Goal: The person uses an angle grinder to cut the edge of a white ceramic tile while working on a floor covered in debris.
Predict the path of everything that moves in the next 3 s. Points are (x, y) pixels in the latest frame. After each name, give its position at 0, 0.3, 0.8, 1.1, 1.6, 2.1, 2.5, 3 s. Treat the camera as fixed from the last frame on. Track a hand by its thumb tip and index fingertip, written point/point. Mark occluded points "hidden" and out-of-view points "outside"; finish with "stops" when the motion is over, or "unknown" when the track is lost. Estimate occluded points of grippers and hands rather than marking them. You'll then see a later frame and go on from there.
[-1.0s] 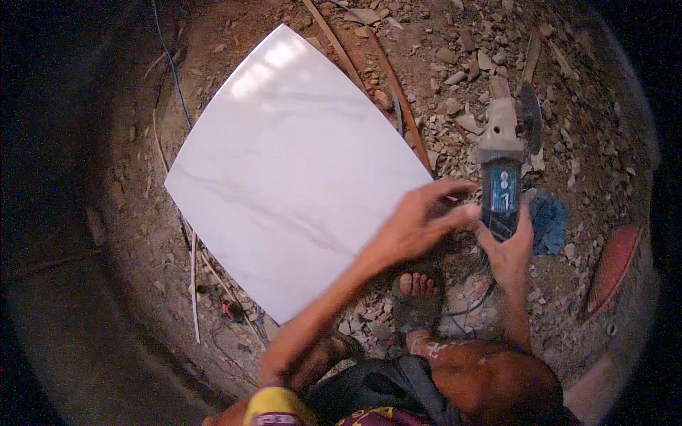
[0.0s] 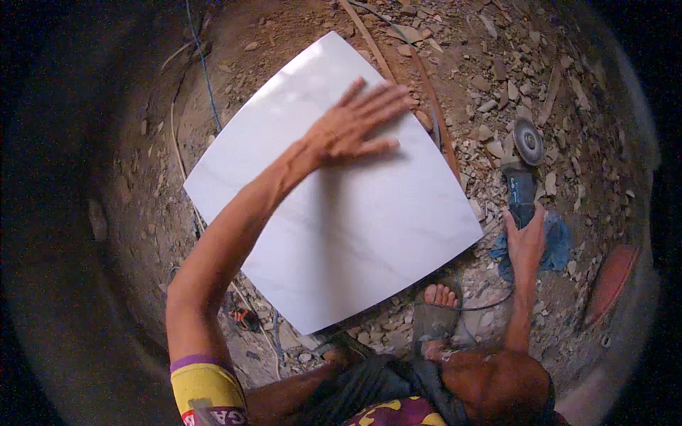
white marble-pattern ceramic tile: (328, 183) (328, 183) (340, 182) (333, 186) (340, 192) (328, 191) (336, 192) (372, 173)
left hand: (396, 148)/(411, 101) (309, 50)/(302, 27) (319, 19)/(302, 37) (324, 18)/(298, 26) (306, 30)/(286, 39) (228, 108)/(225, 104) (239, 117)/(233, 113) (194, 155)/(195, 157)
right hand: (510, 215)/(536, 203) (506, 213)/(534, 204) (498, 212)/(528, 205) (491, 212)/(521, 205) (489, 215)/(517, 208) (430, 295)/(431, 284) (402, 294)/(394, 296) (506, 249)/(497, 236)

